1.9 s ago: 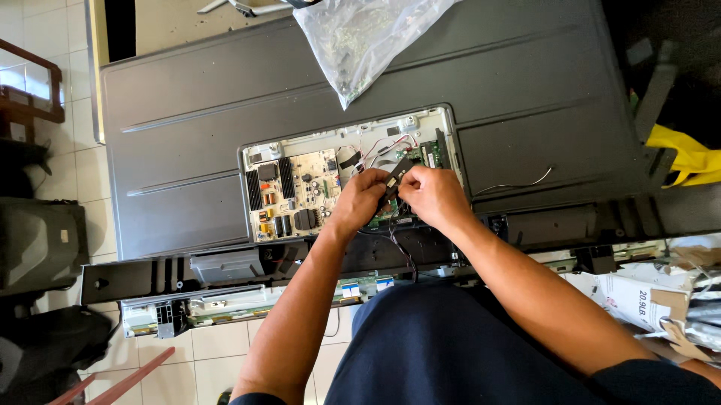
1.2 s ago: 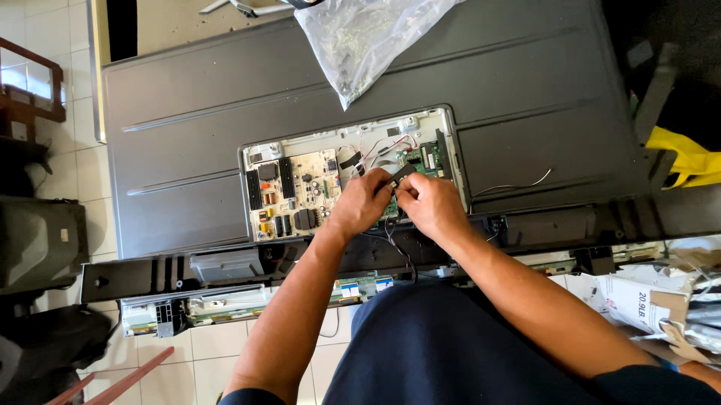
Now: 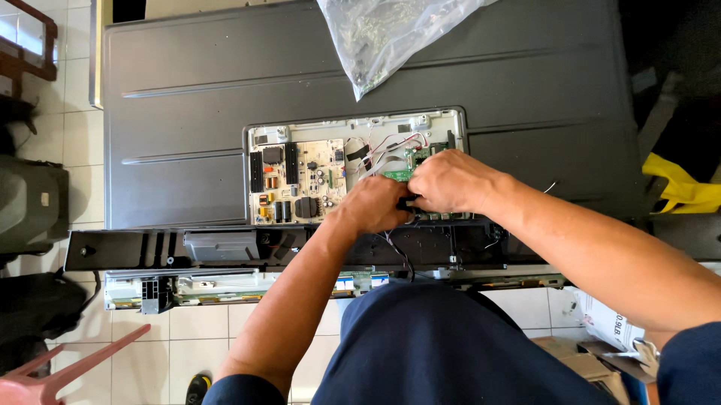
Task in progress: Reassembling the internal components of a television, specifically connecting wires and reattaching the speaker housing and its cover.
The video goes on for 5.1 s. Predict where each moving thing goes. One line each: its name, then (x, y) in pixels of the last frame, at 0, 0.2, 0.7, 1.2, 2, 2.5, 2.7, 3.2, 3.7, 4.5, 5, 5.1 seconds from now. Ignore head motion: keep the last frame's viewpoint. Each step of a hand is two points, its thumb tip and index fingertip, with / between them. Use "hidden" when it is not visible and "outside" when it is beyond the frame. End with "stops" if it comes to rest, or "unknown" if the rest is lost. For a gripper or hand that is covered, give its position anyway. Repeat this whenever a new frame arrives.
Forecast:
small black plastic module: (406, 204) (406, 204) (406, 205) (410, 201) (416, 179) (384, 178) (376, 181) (369, 192) (357, 201) (345, 203) (347, 196) (346, 195)
thin black and white connector wires: (393, 244) (392, 243) (393, 244) (394, 245) (392, 237) (375, 246) (374, 249) (367, 253) (380, 246) (382, 246) (368, 245) (365, 244)
left hand: (408, 216)/(405, 207) (409, 219)/(406, 209) (407, 219)/(404, 212) (407, 215)/(407, 201) (358, 202)/(350, 196) (364, 198)/(361, 189) (366, 197)/(363, 190) (363, 209)/(359, 201) (359, 212)/(355, 207) (340, 208)/(345, 197) (343, 201)/(343, 188) (341, 198)/(341, 185)
right hand: (412, 201)/(424, 202) (411, 202)/(426, 203) (410, 207)/(428, 203) (423, 193)/(424, 197) (433, 192)/(424, 181) (397, 187)/(389, 186) (387, 188)/(383, 188) (382, 190)/(374, 183) (368, 195)/(357, 190) (351, 210)/(355, 202) (357, 194)/(360, 188) (354, 193)/(354, 188)

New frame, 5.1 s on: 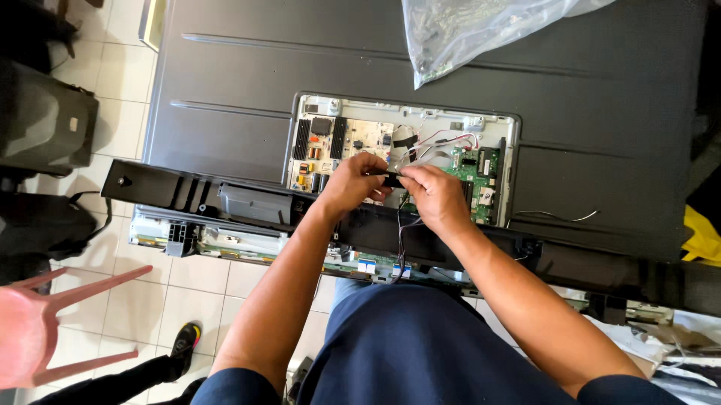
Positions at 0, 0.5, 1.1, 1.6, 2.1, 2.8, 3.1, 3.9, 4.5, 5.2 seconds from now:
left hand: (384, 180)/(386, 167) (384, 174)/(391, 162) (389, 176)/(399, 163) (390, 177)/(393, 168) (392, 180)/(394, 175) (389, 177)/(397, 171) (389, 176)/(400, 170) (390, 174)/(400, 169) (389, 173)/(400, 168) (394, 169)/(402, 164)
right hand: (401, 177)/(402, 172) (391, 182)/(393, 178) (397, 184)/(400, 182) (396, 193)/(397, 180) (399, 186)/(398, 176) (396, 185)/(398, 180) (399, 184)/(399, 179) (401, 184)/(402, 178) (404, 183)/(402, 178) (409, 184)/(407, 180)

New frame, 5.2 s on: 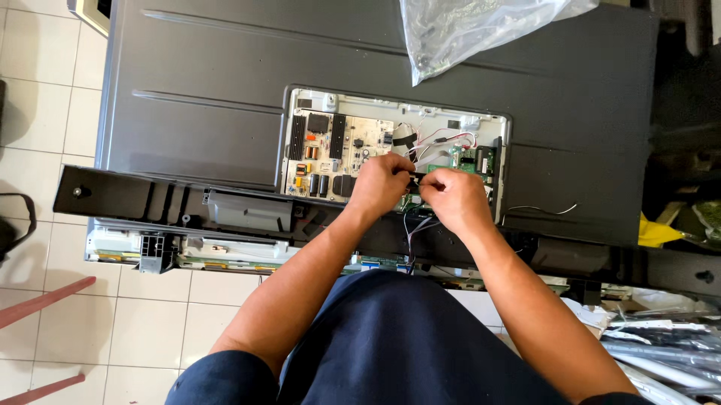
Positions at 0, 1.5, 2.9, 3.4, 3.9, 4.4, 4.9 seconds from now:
small black plastic module: (416, 179) (415, 180) (423, 191) stops
left hand: (404, 170)/(412, 164) (413, 176)/(423, 170) (417, 186)/(426, 183) (418, 186)/(427, 182) (418, 187)/(426, 184) (416, 188)/(425, 186) (412, 187)/(422, 186)
right hand: (423, 186)/(421, 182) (424, 188)/(422, 184) (432, 195)/(427, 194) (431, 196)/(428, 197) stops

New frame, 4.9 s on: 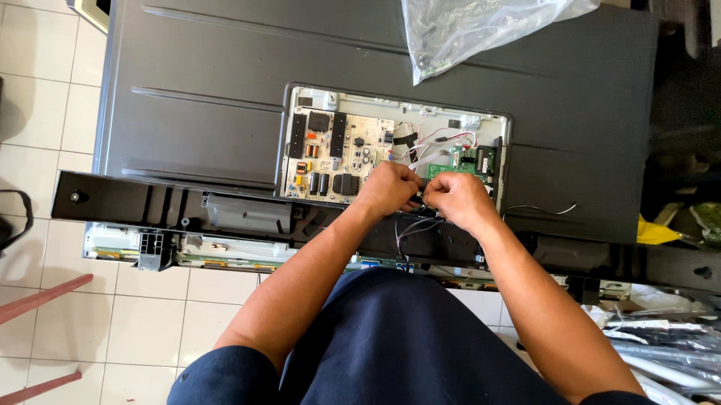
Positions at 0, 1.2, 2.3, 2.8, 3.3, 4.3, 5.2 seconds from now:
thin black and white connector wires: (403, 232) (402, 233) (402, 233) (402, 233) (402, 234) (409, 233) (422, 237)
left hand: (412, 187)/(422, 186) (412, 186)/(419, 186) (415, 193)/(423, 191) (415, 196)/(424, 195) (417, 193)/(426, 191) (416, 192)/(413, 192) (407, 193)/(401, 196)
right hand: (430, 200)/(426, 198) (423, 202)/(426, 199) (423, 199)/(427, 197) (423, 201)/(429, 203) (436, 192)/(437, 193) (437, 189)/(425, 183) (459, 203)/(448, 189)

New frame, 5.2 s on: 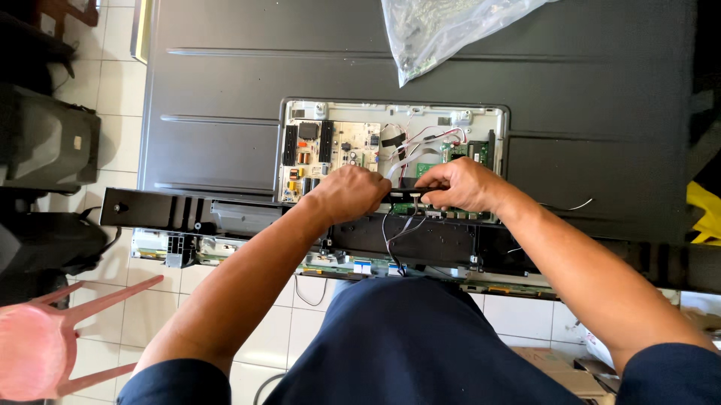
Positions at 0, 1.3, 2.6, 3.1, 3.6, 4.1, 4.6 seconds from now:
small black plastic module: (403, 196) (386, 201) (390, 208) (390, 206) (392, 205) (388, 218) (387, 217)
long black speaker housing cover: (408, 239) (408, 239) (412, 248) (413, 251) (416, 252) (410, 254) (407, 250)
thin black and white connector wires: (392, 236) (397, 256) (406, 254) stops
left hand: (377, 193)/(374, 197) (395, 259)/(392, 260) (416, 249)/(392, 241) (416, 228)/(396, 230) (391, 219)/(394, 230) (404, 220)/(398, 227) (396, 217)/(395, 231)
right hand: (431, 201)/(423, 187) (405, 208)/(388, 193) (406, 212)/(391, 200) (407, 214)/(391, 203) (407, 215)/(395, 209) (409, 228)/(397, 221) (411, 224)/(388, 218)

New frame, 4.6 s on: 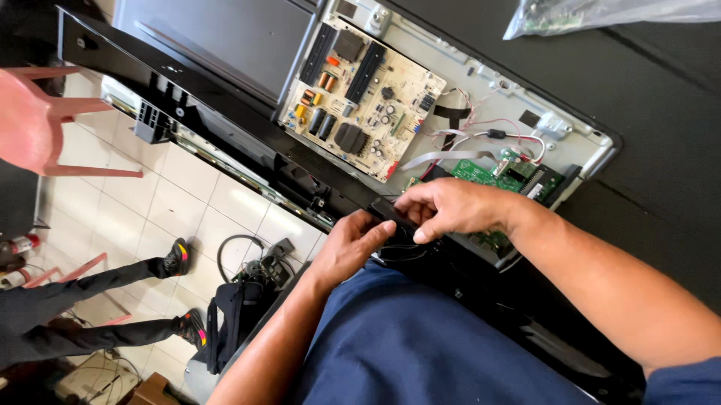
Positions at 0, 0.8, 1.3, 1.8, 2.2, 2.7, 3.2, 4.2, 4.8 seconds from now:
left hand: (402, 225)/(395, 231) (397, 229)/(387, 229) (357, 194)/(364, 208) (345, 183)/(352, 198) (346, 187)/(351, 196) (351, 181)/(354, 193) (348, 180)/(352, 193) (353, 181)/(356, 200) (356, 186)/(357, 197)
right hand: (415, 241)/(394, 212) (403, 236)/(385, 205) (399, 238)/(370, 203) (391, 230)/(373, 204) (395, 228)/(377, 199) (394, 227)/(377, 201) (390, 230)/(375, 208) (390, 227)/(379, 202) (386, 230)/(376, 207)

